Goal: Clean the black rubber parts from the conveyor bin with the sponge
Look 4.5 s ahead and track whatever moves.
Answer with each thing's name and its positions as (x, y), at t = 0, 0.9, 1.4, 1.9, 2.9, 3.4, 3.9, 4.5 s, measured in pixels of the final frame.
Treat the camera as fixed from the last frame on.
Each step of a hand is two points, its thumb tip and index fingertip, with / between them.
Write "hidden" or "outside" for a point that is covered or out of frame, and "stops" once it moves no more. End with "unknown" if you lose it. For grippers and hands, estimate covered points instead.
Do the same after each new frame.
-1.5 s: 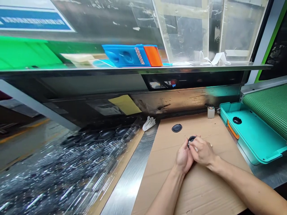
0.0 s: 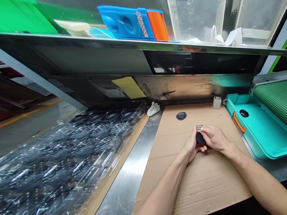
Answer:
small white cloth: (201, 130) hidden hidden hidden hidden hidden hidden (229, 128)
round black rubber part: (200, 139) (196, 131) (194, 130) (181, 133) (181, 116) stops
round black rubber part: hidden hidden hidden hidden outside outside (227, 113) (190, 127)
left hand: (196, 126)/(207, 139) (202, 131)/(198, 126) (203, 133)/(187, 117) (182, 128)/(175, 125) (245, 113)/(243, 109) outside (243, 106)/(237, 107) (186, 125)/(192, 121)
right hand: (203, 133)/(201, 135) (209, 130)/(208, 132) (218, 121)/(216, 121) (216, 124)/(215, 125) (213, 127)/(210, 125) unknown

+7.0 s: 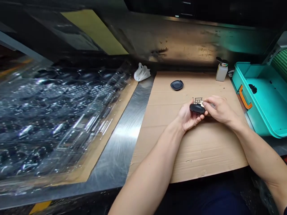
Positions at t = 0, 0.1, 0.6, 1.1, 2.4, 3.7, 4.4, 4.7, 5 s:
small white cloth: (203, 104) (203, 103) (205, 102) (208, 100) (203, 100) (220, 84) (198, 97) (202, 95) (207, 97)
round black rubber part: (197, 109) (200, 111) (202, 115) (203, 116) (201, 112) (196, 109) (197, 108) (200, 106) (200, 101)
left hand: (194, 99)/(206, 106) (195, 99)/(208, 107) (201, 99)/(208, 113) (201, 101)/(209, 113) (195, 95)/(205, 110) (193, 97)/(208, 107) (193, 92)/(204, 101) (194, 92)/(204, 102) (192, 92)/(205, 99)
right hand: (204, 103)/(202, 105) (204, 105)/(202, 107) (204, 109)/(203, 112) (204, 109)/(203, 113) (201, 105)/(200, 107) (220, 89)/(217, 90) (201, 104)/(199, 107) (203, 103)/(201, 106) (198, 108)/(196, 111)

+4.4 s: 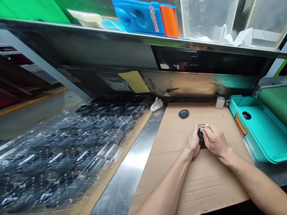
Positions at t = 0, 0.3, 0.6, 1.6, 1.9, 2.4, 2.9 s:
cream half-round sponge: hidden hidden hidden (207, 131) (195, 133) (207, 127) hidden
small white cloth: (202, 128) (204, 126) (208, 128) (227, 134) stops
round black rubber part: (200, 136) (202, 133) (202, 129) (191, 128) (196, 129) (194, 128) (202, 130)
left hand: (197, 122)/(206, 129) (198, 123)/(206, 129) (197, 123)/(206, 127) (187, 123)/(196, 121) (192, 123)/(201, 122) (190, 121)/(195, 121) (214, 136)/(194, 116)
right hand: (204, 132)/(202, 134) (205, 131)/(203, 133) (201, 136)/(199, 138) (206, 136)/(205, 131) (198, 138)/(194, 131) (206, 133)/(204, 128) (208, 136)/(204, 128)

